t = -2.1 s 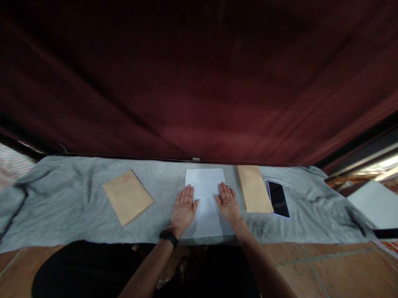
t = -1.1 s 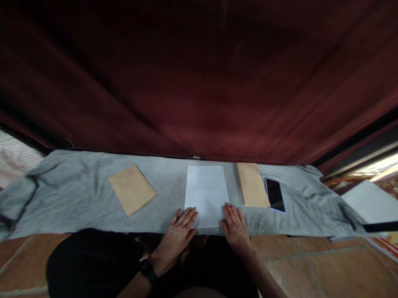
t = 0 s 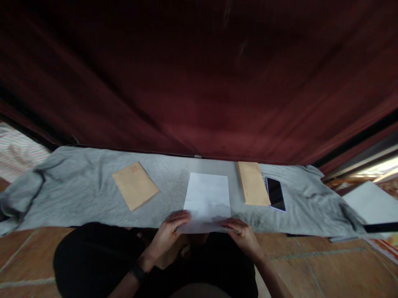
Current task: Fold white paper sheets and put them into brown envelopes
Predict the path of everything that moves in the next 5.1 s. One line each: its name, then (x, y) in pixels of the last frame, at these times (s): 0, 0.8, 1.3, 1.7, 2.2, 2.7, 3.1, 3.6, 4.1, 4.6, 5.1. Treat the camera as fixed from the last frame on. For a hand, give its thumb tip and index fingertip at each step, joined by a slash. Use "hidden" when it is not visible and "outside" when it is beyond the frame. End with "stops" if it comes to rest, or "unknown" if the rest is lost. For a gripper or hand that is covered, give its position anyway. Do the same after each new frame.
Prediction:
white paper sheet: (207, 202) (209, 192) (210, 188) (207, 210) (207, 200) (208, 189) (208, 186) (208, 184) stops
left hand: (184, 225)/(191, 221) (189, 200)/(189, 203) (189, 197)/(189, 202) (184, 217)/(193, 216) (185, 212)/(197, 206) (189, 197)/(189, 202) (190, 188)/(188, 192) (192, 181)/(189, 185) (193, 179)/(189, 180) (192, 179)/(188, 179) (212, 181)/(211, 174)
right hand: (227, 230)/(220, 226) (228, 204)/(225, 202) (227, 200)/(224, 199) (227, 219)/(221, 216) (225, 217)/(218, 207) (227, 201)/(225, 204) (225, 191)/(227, 196) (225, 185)/(228, 189) (226, 181)/(229, 180) (210, 186)/(211, 177) (213, 187)/(211, 178)

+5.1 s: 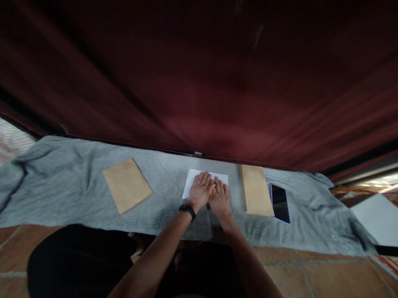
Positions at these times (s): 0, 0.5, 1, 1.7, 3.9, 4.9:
white paper sheet: (206, 186) (206, 187) (206, 187) (205, 186) (219, 177) (199, 199)
left hand: (212, 185)/(211, 176) (200, 185)/(200, 175) (201, 184)/(196, 173) (214, 190)/(212, 178) (190, 185)/(187, 180) (192, 198)/(191, 186)
right hand: (212, 192)/(211, 181) (208, 184)/(212, 174) (211, 183)/(217, 174) (219, 188)/(225, 178) unknown

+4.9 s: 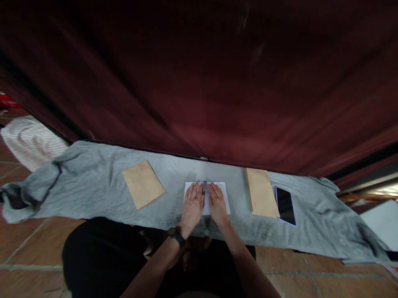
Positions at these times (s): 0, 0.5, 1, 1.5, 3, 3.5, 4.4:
left hand: (200, 197)/(200, 186) (204, 199)/(200, 187) (193, 198)/(189, 186) (216, 203)/(214, 191) (194, 197)/(191, 186) (197, 187)/(197, 182) (191, 208)/(189, 207)
right hand: (211, 196)/(208, 186) (209, 196)/(211, 185) (219, 198)/(224, 187) (222, 199)/(226, 189) (223, 201)/(227, 190) (223, 201)/(227, 191) (218, 213)/(215, 200)

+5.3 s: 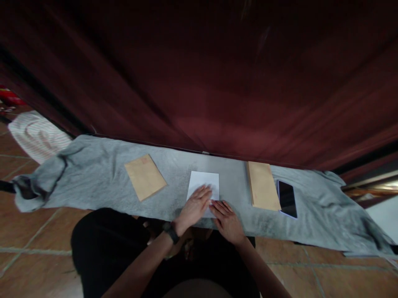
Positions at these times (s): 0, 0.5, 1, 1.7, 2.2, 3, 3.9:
left hand: (210, 202)/(213, 195) (208, 183)/(209, 175) (190, 213)/(195, 209) (190, 209)/(191, 209) (196, 205)/(196, 199) (193, 197)/(192, 202) (195, 188)/(192, 190)
right hand: (216, 219)/(208, 208) (216, 218)/(209, 207) (217, 217)/(209, 211) (219, 212)/(216, 213) (221, 203)/(220, 210) (221, 201)/(217, 201) (220, 192)/(224, 192)

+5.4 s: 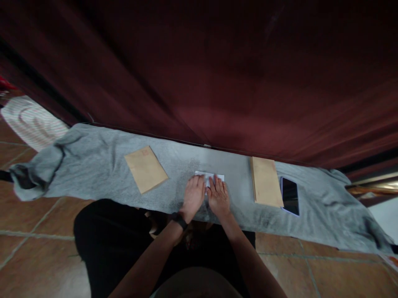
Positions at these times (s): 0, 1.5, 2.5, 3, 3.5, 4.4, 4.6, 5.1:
white paper sheet: (209, 184) (209, 185) (209, 184) (209, 184) (209, 185) (216, 178) (215, 182) (213, 186)
left hand: (205, 184)/(204, 177) (202, 188)/(202, 176) (211, 185)/(213, 175) (202, 181)/(202, 170) (195, 184)/(192, 174) (196, 181)/(196, 176) (205, 190)/(201, 180) (201, 188)/(194, 173)
right hand: (210, 191)/(210, 179) (203, 193)/(204, 181) (216, 187)/(216, 176) (217, 186)/(220, 175) (227, 189)/(231, 178) (220, 186)/(215, 181) (221, 189)/(218, 187) (224, 192)/(225, 191)

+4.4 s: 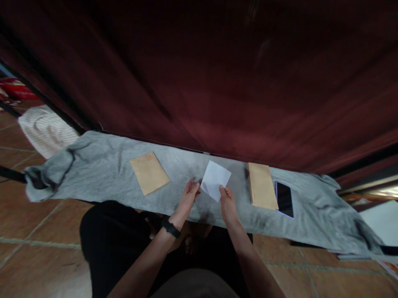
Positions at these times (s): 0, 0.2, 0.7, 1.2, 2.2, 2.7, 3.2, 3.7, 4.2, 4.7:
white paper sheet: (215, 180) (214, 184) (212, 188) (212, 191) stops
left hand: (196, 183)/(196, 179) (205, 192)/(201, 184) (201, 190)/(194, 176) (198, 191)/(210, 178) (210, 198)/(212, 189) (206, 199)/(210, 187) (205, 197)/(208, 185) (203, 197)/(203, 184) (212, 210)/(214, 197) (205, 210)/(209, 196)
right hand: (218, 187)/(214, 183) (220, 190)/(217, 188) (223, 193)/(224, 193) (224, 198)/(226, 199) (228, 202)/(227, 197) (206, 198)/(207, 186) (210, 196)/(210, 185) (216, 197)/(218, 186) (217, 198)/(219, 186) (206, 209)/(208, 195)

